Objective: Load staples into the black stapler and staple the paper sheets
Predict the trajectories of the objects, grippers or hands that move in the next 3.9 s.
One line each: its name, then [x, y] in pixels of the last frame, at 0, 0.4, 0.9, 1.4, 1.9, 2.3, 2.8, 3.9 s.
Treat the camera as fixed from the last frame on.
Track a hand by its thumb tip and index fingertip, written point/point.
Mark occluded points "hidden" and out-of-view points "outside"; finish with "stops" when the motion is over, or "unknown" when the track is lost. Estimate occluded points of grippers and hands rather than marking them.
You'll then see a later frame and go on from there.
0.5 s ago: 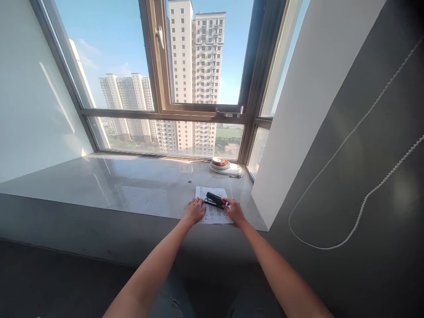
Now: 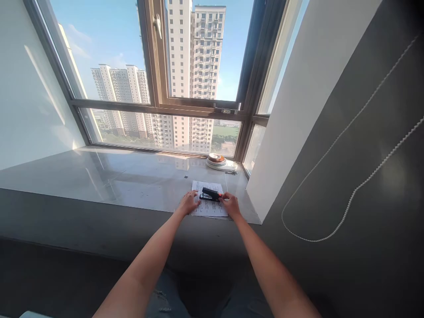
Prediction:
left hand: [200, 201]/[199, 191] [201, 201]/[198, 188] [199, 199]/[197, 188] [189, 185]/[188, 180] unknown
right hand: [220, 197]/[221, 197] [222, 197]/[220, 195] [216, 199]/[217, 188] [214, 194]/[212, 188] [211, 195]/[206, 190] [208, 194]/[211, 187] [208, 195]/[204, 195] [233, 188]/[231, 184]

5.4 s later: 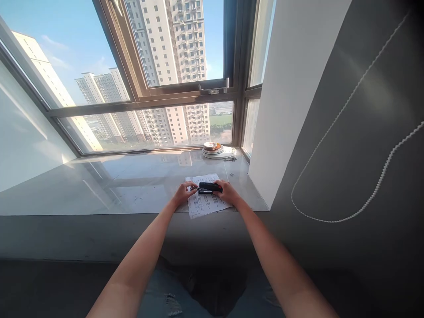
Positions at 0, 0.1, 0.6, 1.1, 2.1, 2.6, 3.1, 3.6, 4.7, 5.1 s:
black stapler: [210, 188] [210, 189] [211, 188] [211, 188] [211, 188] [211, 188] [211, 187] [213, 188] [211, 192] [232, 190]
printed paper sheets: [207, 197] [207, 197] [207, 197] [207, 197] [207, 197] [207, 197] [207, 197] [207, 197] [207, 201] [228, 197]
left hand: [197, 190]/[198, 188] [197, 190]/[199, 188] [198, 190]/[199, 188] [197, 188]/[199, 188] [198, 190]/[199, 188] [199, 190]/[200, 188] [198, 190]/[200, 188] [195, 190]/[198, 188] [192, 182]/[193, 186] [191, 182]/[193, 186]
right hand: [214, 193]/[212, 185] [215, 192]/[212, 185] [215, 193]/[212, 185] [214, 193]/[212, 185] [215, 193]/[212, 185] [215, 192]/[212, 185] [215, 192]/[213, 185] [218, 190]/[215, 183] [214, 197]/[213, 189] [235, 191]/[235, 187]

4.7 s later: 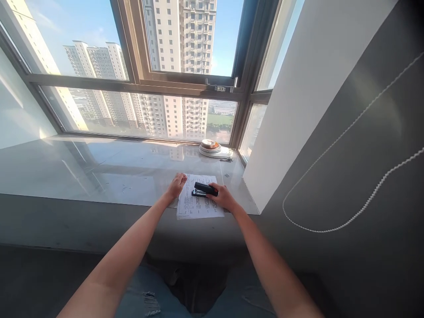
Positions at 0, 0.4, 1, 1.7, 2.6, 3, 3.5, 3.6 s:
black stapler: [205, 190] [226, 190] [218, 188] [218, 188] [212, 188] [210, 188] [199, 188] [198, 186]
printed paper sheets: [200, 198] [221, 196] [214, 195] [214, 195] [214, 195] [207, 194] [196, 194] [195, 193]
left hand: [187, 178]/[188, 181] [186, 177]/[187, 181] [152, 186]/[151, 181] [151, 186]/[149, 181] [179, 178]/[182, 173] [189, 176]/[188, 171] [174, 172]/[173, 168] [177, 173]/[179, 169]
right hand: [208, 195]/[208, 187] [229, 191]/[229, 187] [213, 178]/[211, 173] [191, 178]/[190, 170] [216, 182]/[214, 187] [213, 182]/[212, 191] [201, 186]/[201, 182] [201, 191]/[200, 184]

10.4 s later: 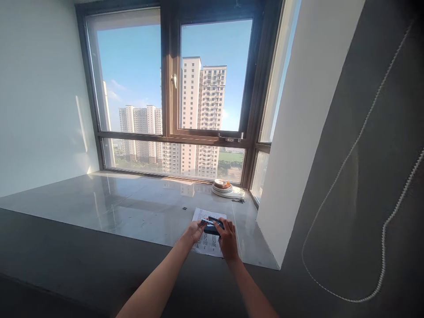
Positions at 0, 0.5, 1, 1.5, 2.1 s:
small strip of staples: hidden hidden hidden [205, 225] [225, 220]
left hand: [202, 218]/[204, 216] [195, 217]/[197, 217] [203, 223]/[204, 220] [206, 228]/[204, 227] [199, 219]/[199, 224]
right hand: [224, 232]/[213, 221] [224, 230]/[217, 218] [217, 228]/[218, 225] [210, 231]/[207, 229] [229, 221]/[227, 222]

